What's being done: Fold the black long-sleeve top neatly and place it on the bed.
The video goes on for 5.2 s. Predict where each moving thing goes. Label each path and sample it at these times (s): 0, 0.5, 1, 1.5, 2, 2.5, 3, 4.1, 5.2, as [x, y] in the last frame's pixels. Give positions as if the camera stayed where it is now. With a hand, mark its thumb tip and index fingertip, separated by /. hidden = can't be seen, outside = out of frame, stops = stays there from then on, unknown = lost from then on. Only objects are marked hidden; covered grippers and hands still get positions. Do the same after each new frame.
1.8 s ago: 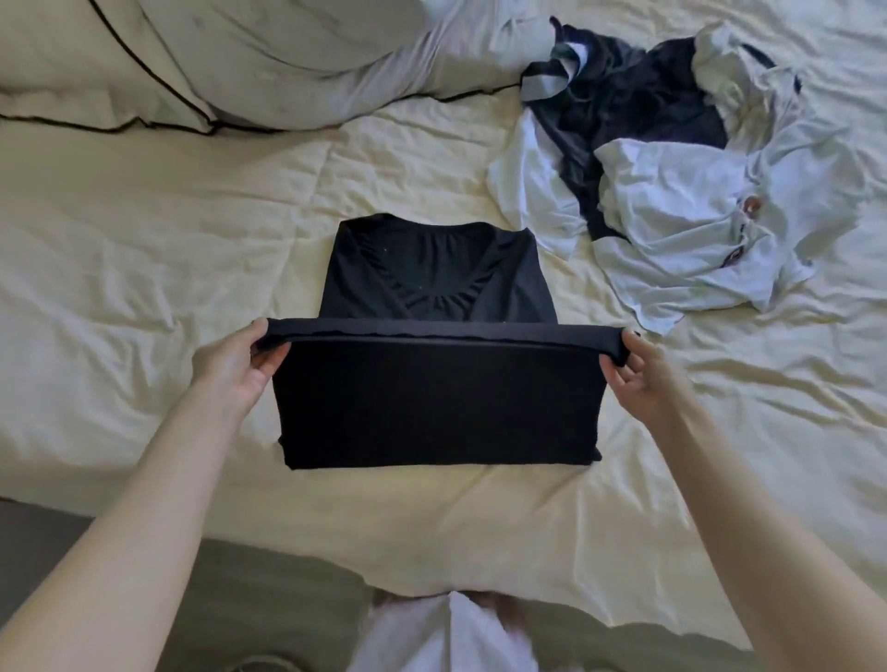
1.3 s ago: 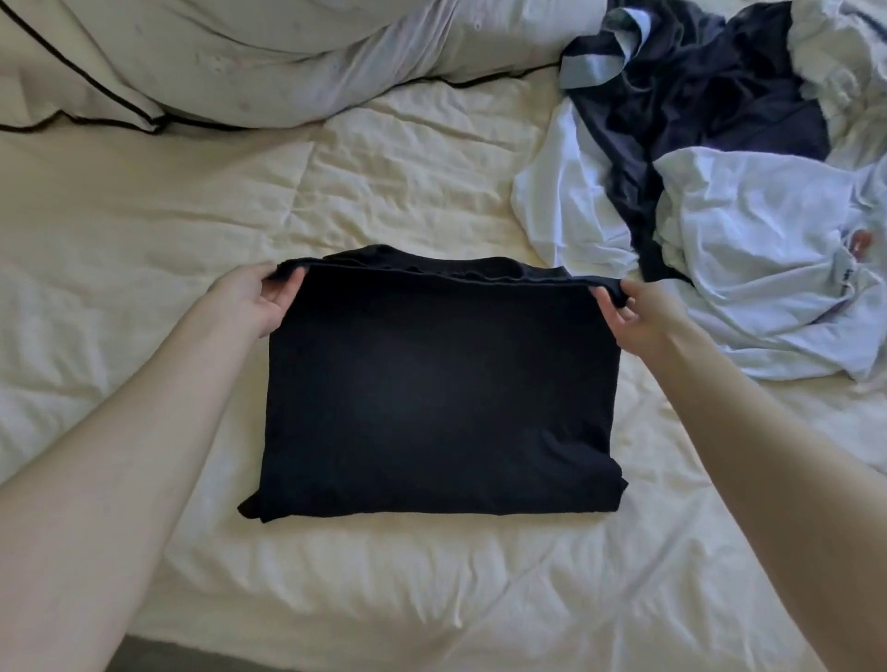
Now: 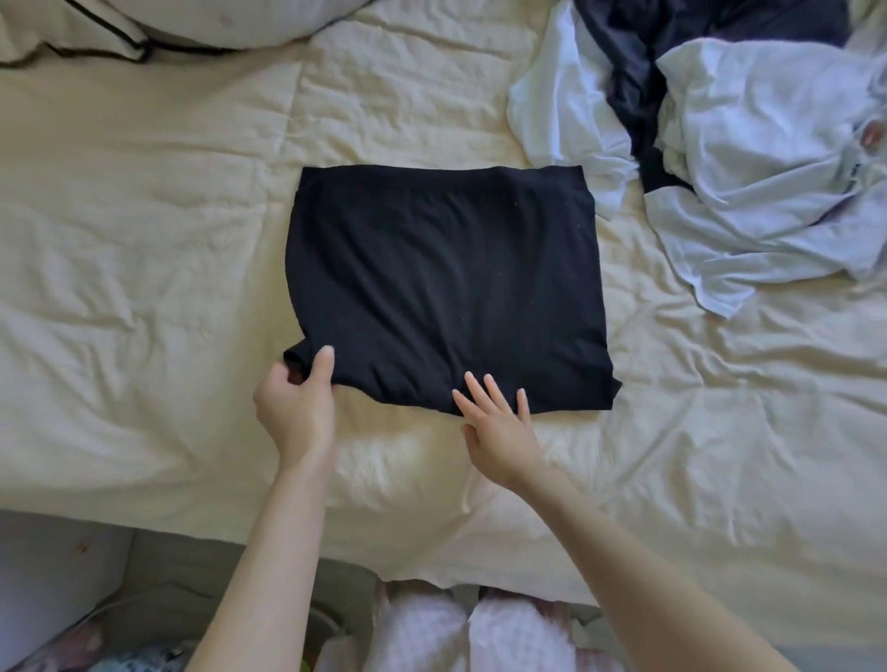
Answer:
black long-sleeve top: [450, 284] [523, 284] [524, 290] [523, 283] [555, 434] [520, 369] [514, 359] [549, 409] outside
left hand: [325, 349]/[325, 355] [593, 397]/[597, 372] [472, 416]/[495, 381] [457, 408]/[487, 369] [515, 527]/[544, 500] [457, 330]/[441, 316] [512, 392]/[498, 333] [487, 389]/[476, 376] outside
right hand: [467, 416]/[456, 384] [645, 362]/[625, 372] [620, 382]/[616, 384] [593, 384]/[590, 381] [669, 511]/[697, 524] [611, 301]/[604, 311] [550, 371]/[540, 324] [663, 401]/[646, 392] outside

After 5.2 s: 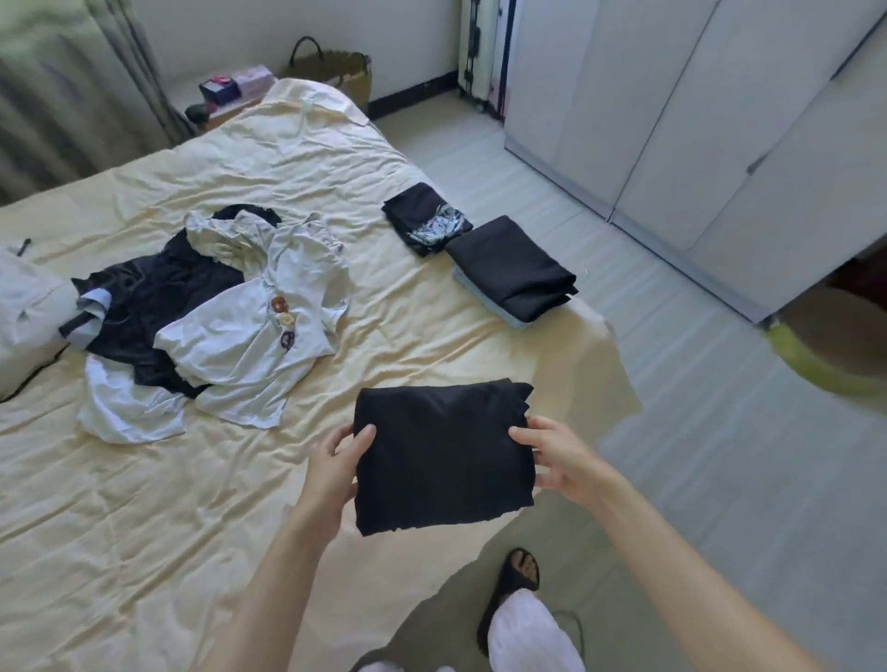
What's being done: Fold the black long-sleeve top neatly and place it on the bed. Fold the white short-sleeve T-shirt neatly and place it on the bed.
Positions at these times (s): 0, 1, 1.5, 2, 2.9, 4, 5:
black long-sleeve top: [443, 454] [517, 259] [522, 258] [503, 260] stops
white T-shirt with bear print: [263, 330] [263, 330] [263, 330] [263, 330] [263, 330] [274, 320] [234, 167]
left hand: [371, 426]/[372, 420] [512, 195]/[504, 194] [516, 240]/[508, 220] [450, 273]/[423, 239] [280, 429]/[252, 411] [288, 415]/[284, 413] outside
right hand: [509, 430]/[500, 424] [548, 258]/[547, 256] [563, 258]/[564, 264] [538, 239]/[527, 210] [339, 346]/[336, 330] [320, 282]/[316, 279] outside

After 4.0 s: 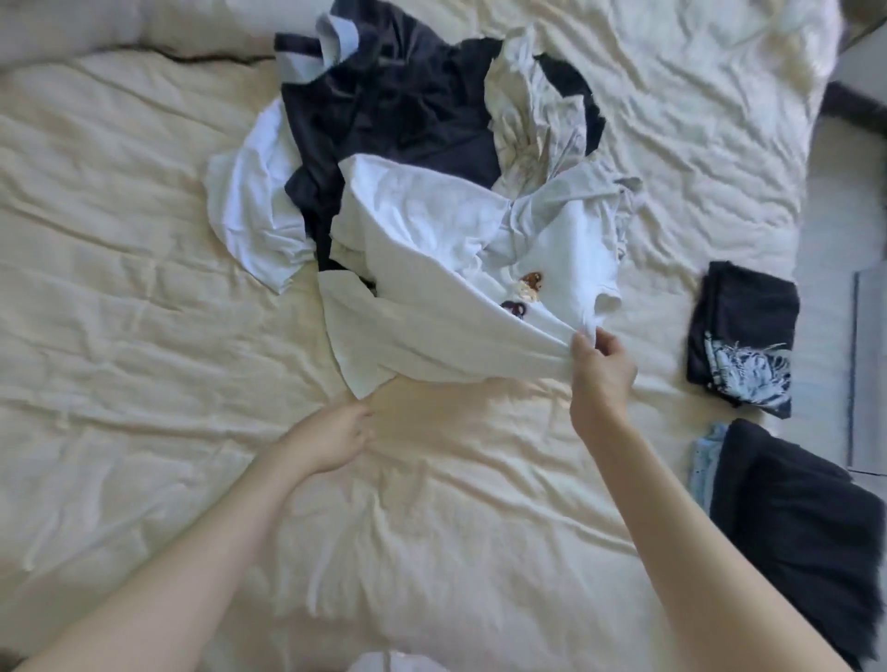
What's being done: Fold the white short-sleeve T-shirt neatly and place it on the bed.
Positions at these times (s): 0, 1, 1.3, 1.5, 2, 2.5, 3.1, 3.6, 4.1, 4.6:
white T-shirt with bear print: [471, 284] hidden hidden outside hidden hidden hidden hidden hidden hidden

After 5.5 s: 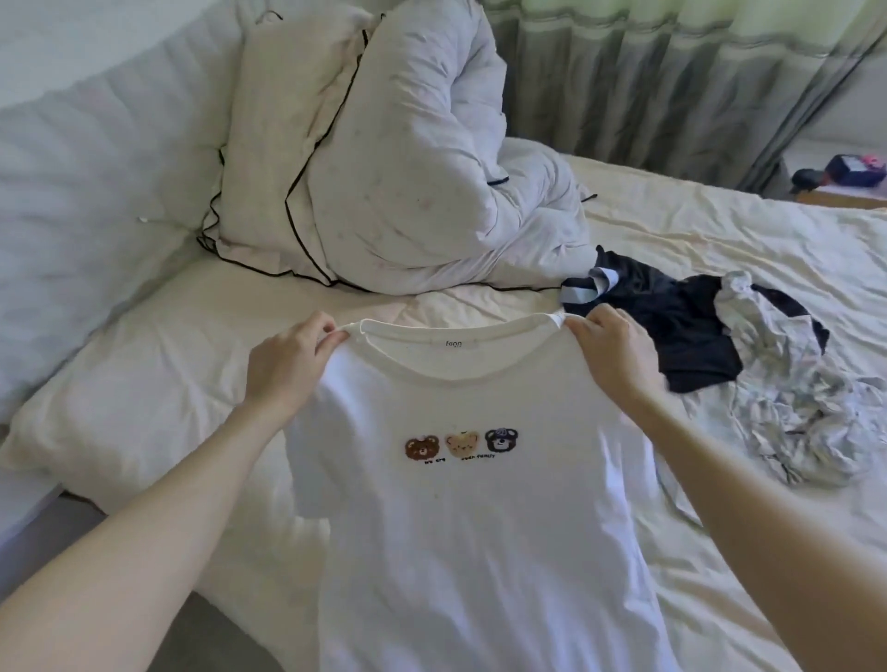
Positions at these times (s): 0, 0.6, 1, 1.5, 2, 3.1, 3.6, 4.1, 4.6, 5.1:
white T-shirt with bear print: [478, 513] [470, 477] [474, 513] [473, 528] [454, 553] [464, 536] [485, 550] [495, 550] [484, 546] [446, 517]
left hand: [342, 327]/[322, 332] [376, 361]/[377, 346] [357, 499]/[356, 480] [340, 640]/[340, 640] outside outside outside outside [384, 579]/[383, 548] [317, 465]/[317, 463]
right hand: [573, 313]/[586, 333] [531, 354]/[541, 342] [481, 495]/[487, 470] outside/[457, 631] outside/[449, 659] outside outside outside [498, 579]/[507, 536] [378, 520]/[388, 486]

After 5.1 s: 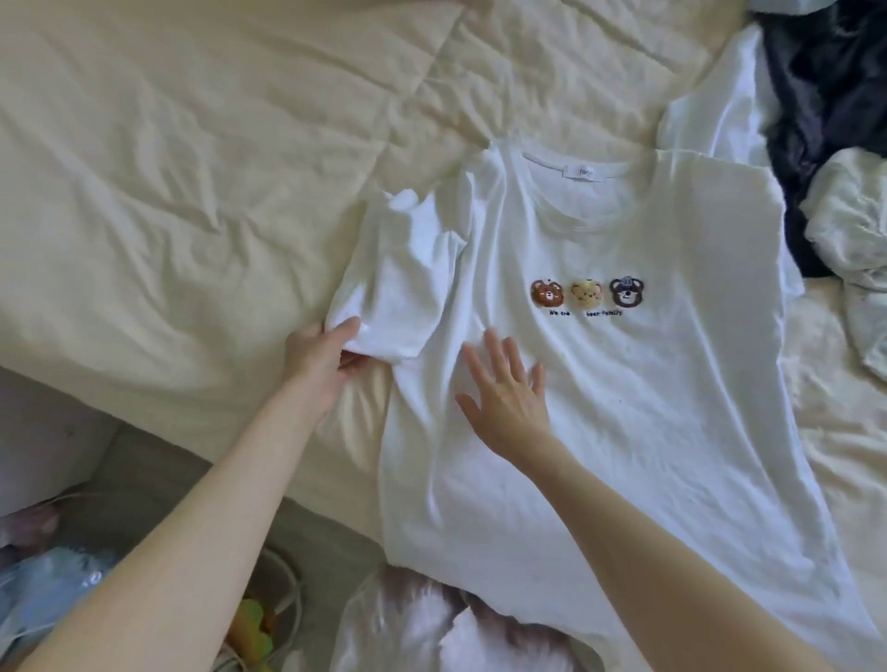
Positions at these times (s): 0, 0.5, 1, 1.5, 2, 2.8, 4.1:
white T-shirt with bear print: [589, 402] [573, 379] [576, 365] [554, 352] [558, 362] [595, 382] [541, 368]
left hand: [358, 320]/[357, 316] [317, 223]/[303, 193] [335, 198]/[320, 181] [269, 182]/[251, 182] [250, 215]/[248, 217] [407, 287]/[392, 280] [370, 350]/[353, 332]
right hand: [462, 391]/[467, 342] [442, 346]/[453, 294] [403, 316]/[407, 267] [317, 320]/[290, 310] [279, 353]/[263, 306] [514, 361]/[513, 380] [426, 187]/[432, 169]

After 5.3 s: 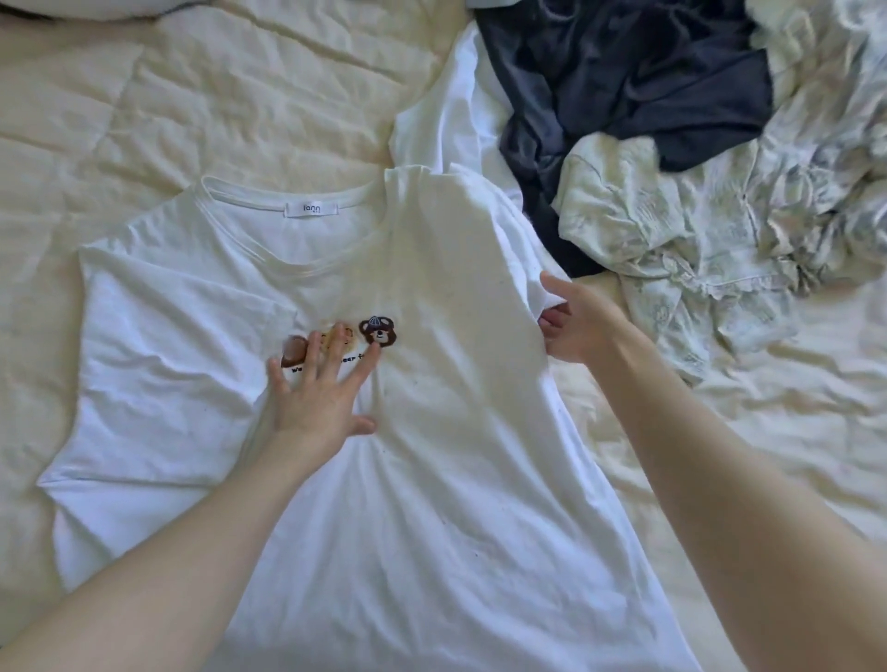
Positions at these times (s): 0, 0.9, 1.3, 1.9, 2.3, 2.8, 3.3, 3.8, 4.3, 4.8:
white T-shirt with bear print: [367, 443] [370, 456] [379, 446] [375, 435] [371, 436] [374, 450] [374, 450] [379, 449] [374, 466] [363, 478]
left hand: [380, 417]/[371, 336] [297, 335]/[318, 312] [494, 239]/[446, 247] [440, 259]/[422, 270] [391, 297]/[377, 286] [340, 413]/[340, 366] [285, 618]/[295, 570] [116, 608]/[109, 590] outside outside
right hand: [534, 280]/[533, 296] [451, 493]/[443, 473] [540, 363]/[524, 384] [517, 389]/[510, 396] [494, 439]/[498, 436] [498, 450]/[502, 423] [423, 577]/[425, 510] outside/[365, 608] outside/[516, 647] [654, 660]/[669, 647]

